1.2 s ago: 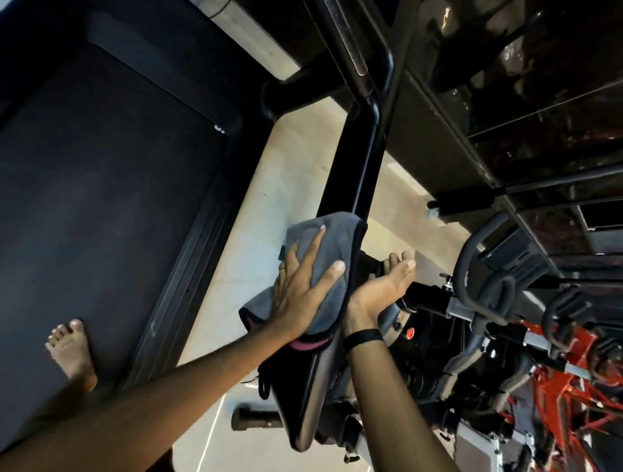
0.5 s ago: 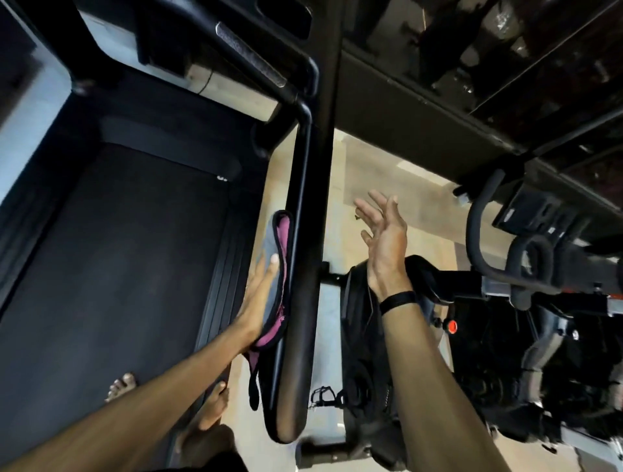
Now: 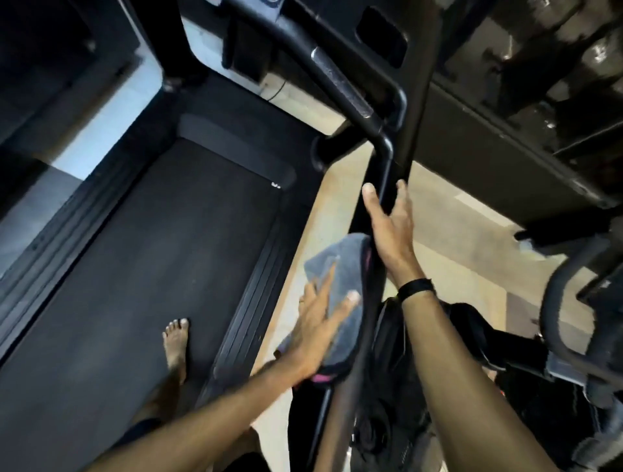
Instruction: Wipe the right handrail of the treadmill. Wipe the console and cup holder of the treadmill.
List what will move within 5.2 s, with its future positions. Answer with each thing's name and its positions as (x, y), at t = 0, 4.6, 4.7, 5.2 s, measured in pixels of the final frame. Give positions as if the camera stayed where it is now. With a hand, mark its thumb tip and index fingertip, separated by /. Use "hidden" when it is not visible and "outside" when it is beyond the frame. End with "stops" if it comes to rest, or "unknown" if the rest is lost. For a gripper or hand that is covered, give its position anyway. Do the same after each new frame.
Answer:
grey and pink cleaning cloth: (336, 304) (386, 205) (380, 203) (396, 199)
left hand: (358, 290)/(337, 253) (392, 170)/(389, 147) (383, 168)/(390, 137) (412, 160)/(423, 151)
right hand: (366, 184)/(400, 177) (412, 182)/(421, 170) (412, 183)/(423, 170) (469, 171)/(446, 158)

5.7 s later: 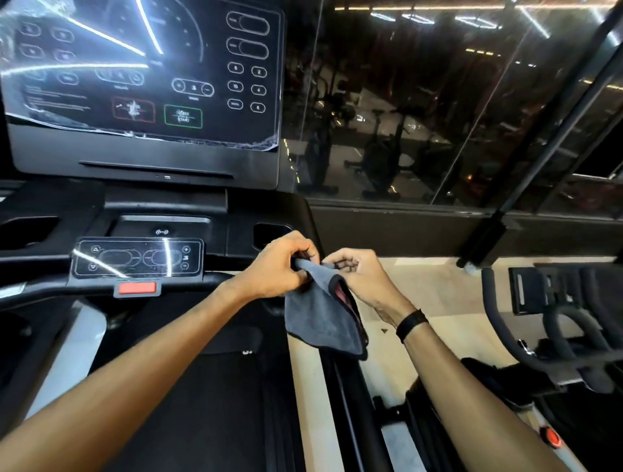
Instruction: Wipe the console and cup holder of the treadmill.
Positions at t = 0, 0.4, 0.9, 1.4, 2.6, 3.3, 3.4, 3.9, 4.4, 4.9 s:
grey and pink cleaning cloth: (321, 309) (306, 306) (298, 303) (320, 312) (241, 294) (241, 294) (245, 293) (262, 288) (281, 293) (287, 296)
left hand: (306, 275)/(314, 270) (290, 264)/(280, 277) (290, 247)/(289, 257) (281, 278)/(245, 282) (211, 232)/(210, 212) (219, 238)/(218, 230) (216, 237)/(214, 230) (210, 231)/(212, 226) (205, 246)/(214, 235) (191, 226)/(203, 218)
right hand: (326, 276)/(322, 269) (326, 246)/(315, 234) (311, 242)/(304, 245) (344, 251)/(345, 240) (208, 312)/(229, 270) (217, 298)/(227, 284) (222, 297)/(230, 280) (245, 297)/(251, 285) (267, 299)/(269, 288) (265, 304)/(271, 291)

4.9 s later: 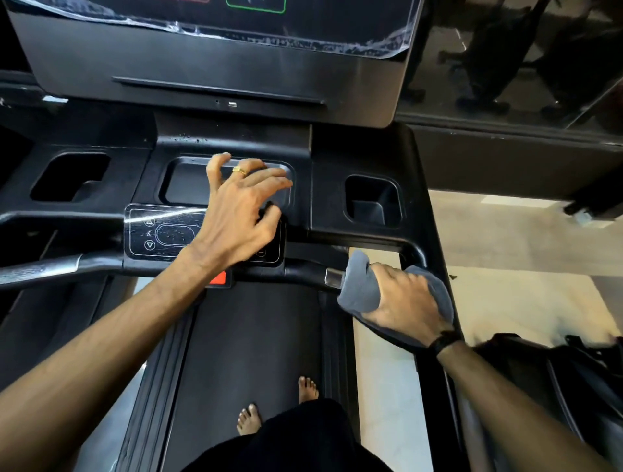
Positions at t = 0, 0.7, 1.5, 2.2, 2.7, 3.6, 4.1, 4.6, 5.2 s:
grey and pink cleaning cloth: (389, 297) (373, 291) (338, 291) (337, 291) (349, 291) (135, 254) (273, 276) (135, 258) (241, 279)
left hand: (272, 202)/(287, 184) (287, 184)/(286, 178) (330, 214)/(330, 217) (265, 182)/(268, 188) (163, 172)/(172, 170) (13, 192)/(17, 162) (73, 188)/(70, 158) (21, 205)/outside (74, 172)/(65, 134)
right hand: (359, 302)/(368, 284) (345, 298)/(355, 276) (300, 287)/(313, 266) (287, 294)/(305, 255) (322, 284)/(328, 262) (75, 261)/(80, 197) (248, 242)/(286, 199) (70, 270)/(60, 210) (234, 254)/(278, 204)

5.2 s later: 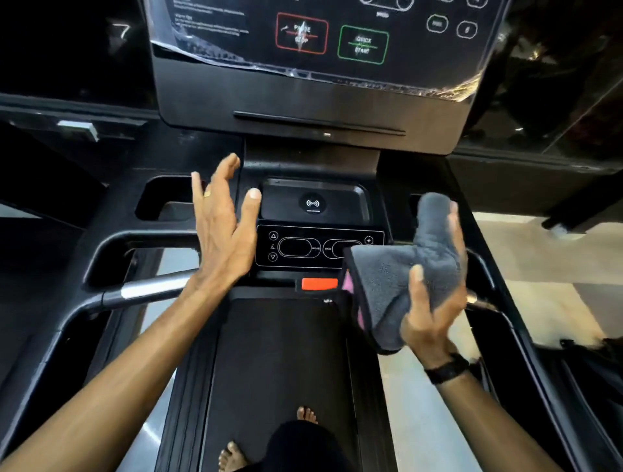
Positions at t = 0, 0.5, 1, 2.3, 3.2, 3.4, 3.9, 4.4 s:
grey and pink cleaning cloth: (404, 277) (331, 265) (223, 278) (191, 295) (136, 301) (141, 290) (135, 303) (218, 279)
left hand: (252, 192)/(234, 160) (202, 234)/(186, 210) (71, 255)/(72, 232) (93, 360)/outside (77, 345)/outside (76, 356)/outside (69, 345)/outside (73, 353)/outside
right hand: (399, 256)/(434, 215) (277, 253)/(288, 208) (164, 317)/(177, 251) (170, 314)/(180, 285) (107, 323)/(121, 298) (111, 312)/(113, 290) (106, 326)/(121, 297) (197, 294)/(196, 267)

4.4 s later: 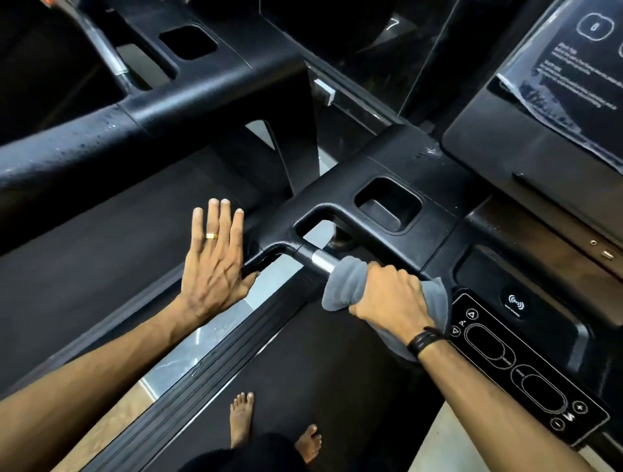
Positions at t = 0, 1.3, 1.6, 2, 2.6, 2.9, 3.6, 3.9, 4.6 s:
grey and pink cleaning cloth: (382, 302) (228, 304) (113, 345) (47, 422) (9, 428) outside outside outside outside
left hand: (253, 269)/(231, 206) (156, 314)/(87, 278) outside outside outside outside outside outside outside
right hand: (356, 299)/(371, 276) (204, 303)/(164, 283) (58, 367)/(54, 341) outside outside outside outside outside outside/(2, 414)

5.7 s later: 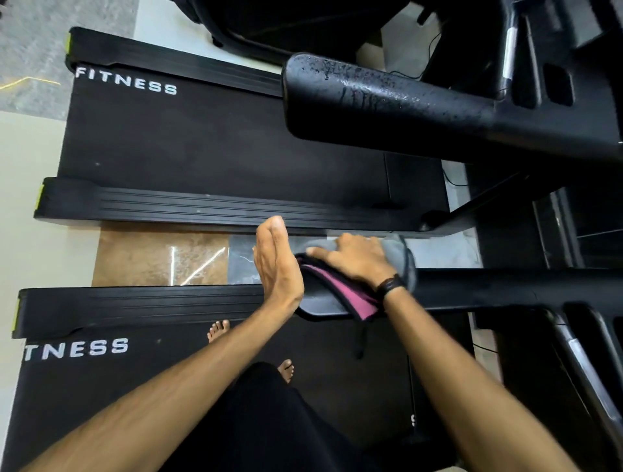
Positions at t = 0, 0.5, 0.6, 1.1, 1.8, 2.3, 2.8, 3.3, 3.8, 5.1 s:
grey and pink cleaning cloth: (352, 274) (419, 277) (356, 272) (421, 276) (388, 265) (443, 280) (438, 288) (427, 282) (425, 275) (443, 271)
left hand: (274, 222)/(287, 220) (291, 208)/(296, 227) (294, 205)/(299, 225) (286, 210)/(293, 229) (312, 220)/(314, 237) (356, 271)/(334, 245) (376, 263)/(345, 232) (414, 232)/(376, 237) (419, 293)/(373, 267) (336, 205)/(330, 222)
right hand: (308, 249)/(336, 261) (361, 248)/(387, 259) (311, 248)/(338, 257) (364, 250)/(389, 257) (341, 247)/(365, 250) (401, 254)/(421, 263) (415, 288)/(425, 283) (406, 276)/(409, 274) (387, 251)/(393, 257) (410, 244)/(415, 251)

